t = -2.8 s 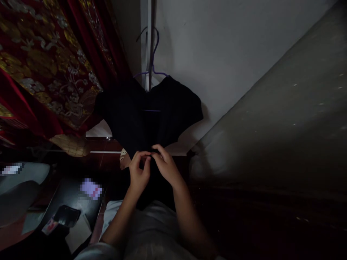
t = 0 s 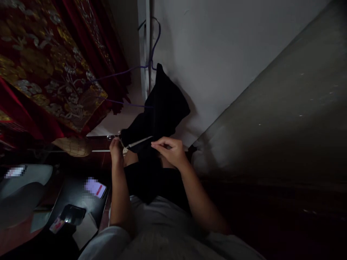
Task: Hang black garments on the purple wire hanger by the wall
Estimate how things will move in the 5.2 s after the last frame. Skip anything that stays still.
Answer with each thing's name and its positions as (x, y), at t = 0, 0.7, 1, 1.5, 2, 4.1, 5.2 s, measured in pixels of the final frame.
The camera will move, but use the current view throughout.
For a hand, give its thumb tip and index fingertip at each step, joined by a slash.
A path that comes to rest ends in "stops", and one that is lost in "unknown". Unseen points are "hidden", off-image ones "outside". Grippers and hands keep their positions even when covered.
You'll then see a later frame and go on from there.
black short-sleeved top: (158, 119) (166, 148) (169, 154) (158, 150) (146, 147) (155, 126) (112, 145)
purple wire hanger: (150, 68) (150, 68) (150, 68) (150, 68) (150, 68) (151, 65) (69, 100)
right hand: (152, 146)/(151, 147) (207, 146)/(171, 142) (200, 125)/(166, 129) unknown

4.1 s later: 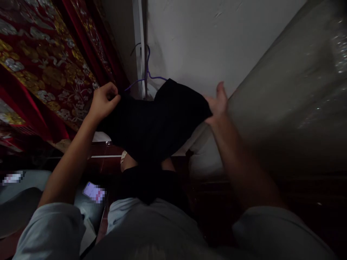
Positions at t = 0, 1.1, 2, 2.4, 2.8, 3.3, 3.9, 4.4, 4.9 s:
black short-sleeved top: (152, 129) (116, 143) (148, 129) (150, 130) (147, 131) (148, 126) (147, 127) (147, 125) (148, 123)
purple wire hanger: (147, 77) (81, 106) (143, 76) (143, 80) (142, 82) stops
left hand: (120, 95)/(118, 95) (84, 112)/(85, 121) (140, 141)/(133, 132) (133, 135)/(134, 137) (139, 151)/(137, 149) (151, 155)/(149, 146) (147, 154)/(150, 153) stops
right hand: (212, 75)/(194, 85) (161, 111)/(158, 94) (210, 95)/(191, 103) (201, 104)/(190, 107) (163, 145)/(162, 149) (153, 148)/(156, 159) (148, 151)/(149, 157) (150, 133)/(152, 141) (150, 151)/(152, 153)

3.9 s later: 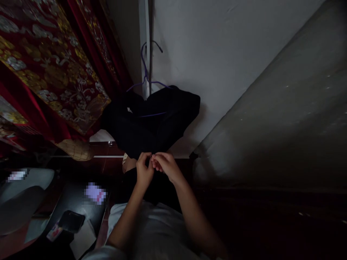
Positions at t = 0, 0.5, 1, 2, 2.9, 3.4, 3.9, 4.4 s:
black short-sleeved top: (151, 129) (151, 126) (152, 125) (152, 129) (154, 123) (161, 150) (160, 167) (147, 145)
left hand: (151, 157)/(153, 156) (153, 155)/(153, 154) (153, 156)/(154, 156) (149, 129)/(149, 124) unknown
right hand: (151, 153)/(152, 159) (154, 135)/(156, 143) (154, 153)/(155, 156) (150, 96)/(153, 107) (158, 139)/(161, 145) (167, 149)/(165, 144) (161, 149)/(166, 154) (161, 113)/(156, 110)

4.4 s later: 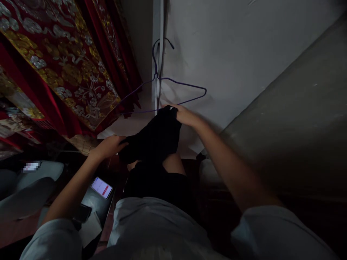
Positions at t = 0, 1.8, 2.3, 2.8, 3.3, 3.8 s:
black short-sleeved top: (155, 143) (168, 124) (167, 120) (145, 150) (145, 150) (162, 112)
purple wire hanger: (157, 79) (155, 78) (131, 77) (137, 121) (140, 121) (175, 53)
left hand: (127, 142)/(126, 145) (135, 88)/(132, 91) (130, 84)/(131, 78) (157, 109)/(152, 119) (153, 117)/(155, 114) (127, 110)/(117, 95)
right hand: (170, 111)/(165, 108) (232, 89)/(204, 90) (250, 100)/(212, 94) (156, 130)/(159, 99) (166, 137)/(166, 110) (198, 106)/(215, 66)

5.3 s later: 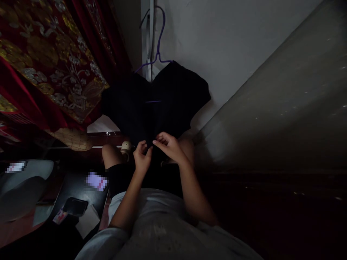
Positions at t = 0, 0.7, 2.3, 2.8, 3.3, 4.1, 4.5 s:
black short-sleeved top: (154, 112) (153, 110) (160, 108) (151, 143) (145, 157) (151, 133) (157, 125)
left hand: (153, 147)/(148, 142) (153, 146)/(151, 150) (122, 129)/(136, 132) (146, 129)/(149, 131) (136, 142)/(146, 142) (125, 139)/(126, 140) (124, 106)/(133, 105)
right hand: (153, 142)/(155, 141) (157, 141)/(154, 145) (156, 131)/(157, 136) (151, 139)/(148, 130) (138, 146)/(144, 149) (165, 97)/(167, 102) (182, 97)/(184, 99)

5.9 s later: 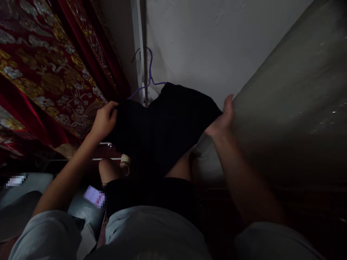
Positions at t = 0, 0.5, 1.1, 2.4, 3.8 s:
black short-sleeved top: (160, 131) (165, 113) (122, 162) (148, 128) (147, 128)
purple wire hanger: (150, 83) (162, 41) (102, 133) (142, 81) (142, 81)
left hand: (116, 110)/(120, 105) (131, 85)/(132, 76) (117, 142)/(117, 138) (143, 151)/(140, 151) (148, 156)/(149, 158)
right hand: (221, 91)/(191, 105) (251, 90)/(218, 90) (156, 138)/(151, 122) (198, 97)/(188, 101) (149, 150)/(149, 155)

